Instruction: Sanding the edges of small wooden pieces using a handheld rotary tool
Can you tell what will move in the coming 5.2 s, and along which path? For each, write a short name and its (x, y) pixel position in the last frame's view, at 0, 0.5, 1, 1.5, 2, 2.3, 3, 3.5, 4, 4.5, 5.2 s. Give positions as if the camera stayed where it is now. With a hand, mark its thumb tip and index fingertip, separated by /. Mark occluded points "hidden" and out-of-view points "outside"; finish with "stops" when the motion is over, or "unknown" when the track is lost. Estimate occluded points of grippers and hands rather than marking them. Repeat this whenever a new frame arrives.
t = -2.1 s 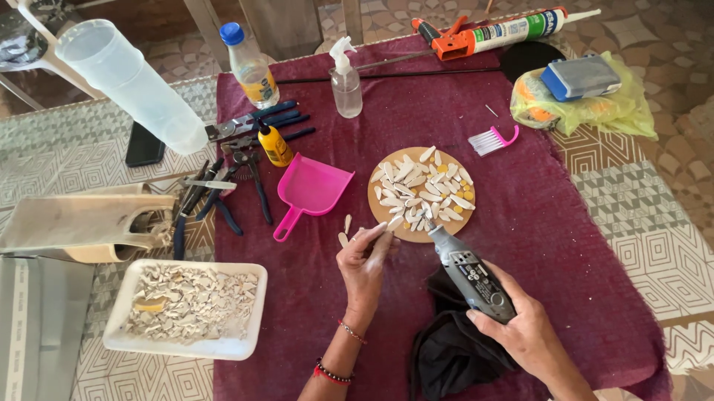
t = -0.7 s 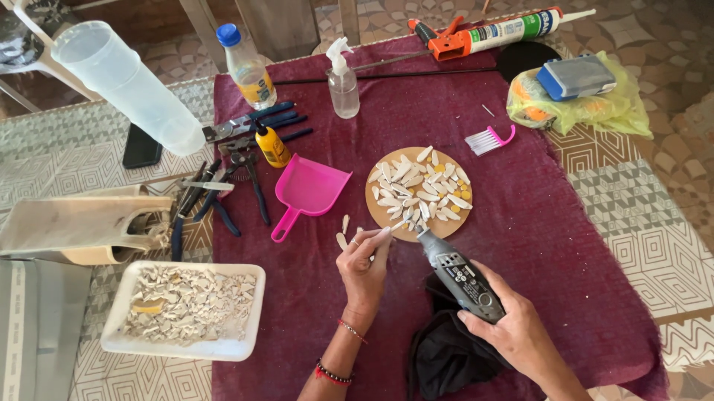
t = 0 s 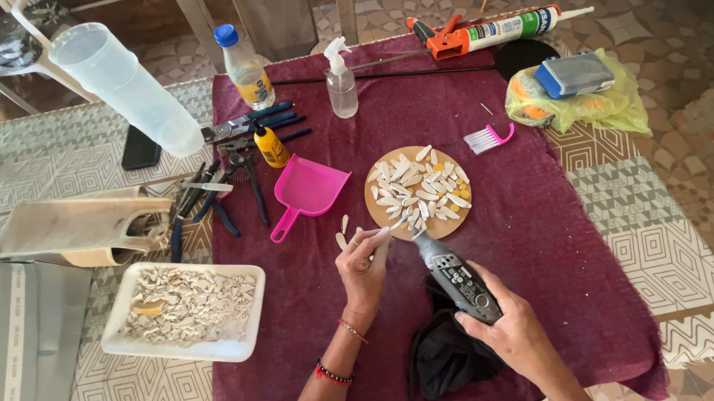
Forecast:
gray and black rotary tool: (456, 277) (461, 276) (460, 277) (459, 279) (465, 275) (468, 275) (477, 266) (491, 265) (491, 264) (482, 268) (453, 280)
small white petal-shaped wooden piece: (396, 225) (395, 225) (394, 226) (396, 227) (393, 225) (384, 219) (340, 239) (345, 236) (351, 233) stops
small white petal-shaped wooden piece: (413, 179) (413, 179) (413, 179) (413, 179) (413, 179) (413, 179) (413, 179) (413, 179) (404, 191) (394, 204) (397, 224)
left hand: (387, 236)/(390, 233) (389, 235)/(389, 233) (388, 236)/(390, 233) (386, 235)/(390, 235) (389, 236)/(386, 231) (381, 231)/(379, 230) (344, 245)/(340, 262) (369, 214)/(378, 197) (397, 192)/(405, 196) (393, 211)/(396, 208) (391, 232)/(389, 235)
right hand: (459, 318)/(468, 263) (462, 316)/(473, 263) (462, 317)/(472, 265) (461, 319)/(471, 265) (466, 313)/(476, 262) (469, 314)/(478, 263) (476, 305)/(487, 260) (486, 304)/(497, 260) (487, 304)/(500, 261) (479, 307)/(493, 258) (456, 317)/(467, 265)

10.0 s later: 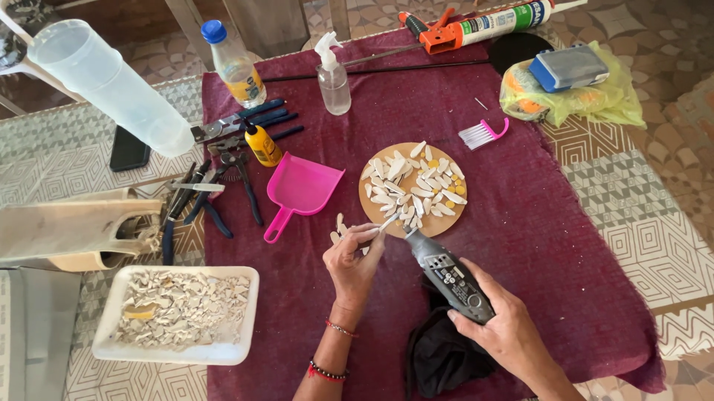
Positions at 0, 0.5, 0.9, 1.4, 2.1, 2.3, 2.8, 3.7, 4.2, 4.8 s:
gray and black rotary tool: (450, 277) (450, 279) (450, 277) (452, 276) (466, 269) (465, 270) stops
small white petal-shaped wooden piece: (387, 223) (388, 222) (389, 222) (390, 221) (380, 218) (376, 217) (370, 212) (368, 211) (380, 214) (380, 215)
left hand: (383, 230)/(378, 237) (383, 230)/(378, 237) (384, 230)/(380, 236) (384, 230)/(380, 236) (372, 227)/(371, 220) (374, 230)/(369, 222) (365, 224)/(371, 218) (364, 227)/(369, 219) (367, 225)/(372, 223) (371, 226)/(372, 219)
right hand: (452, 314)/(464, 261) (451, 317)/(463, 262) (452, 316)/(464, 260) (453, 314)/(466, 258) (466, 308)/(478, 256) (464, 309)/(474, 257) (463, 312)/(473, 258) stops

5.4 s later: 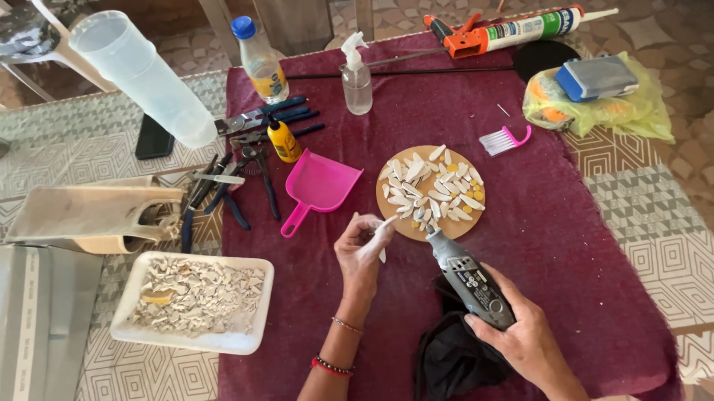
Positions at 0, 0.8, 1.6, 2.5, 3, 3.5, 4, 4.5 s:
gray and black rotary tool: (470, 280) (456, 295) (450, 291) stops
left hand: (393, 228)/(382, 229) (395, 230)/(367, 228) (391, 230)/(346, 210) (391, 233)/(351, 211) stops
right hand: (469, 320)/(483, 266) (455, 333)/(475, 279) (451, 328)/(468, 274) (447, 332)/(461, 278) (448, 333)/(462, 278) (450, 333)/(465, 277) (449, 332)/(461, 279) (451, 334)/(466, 277)

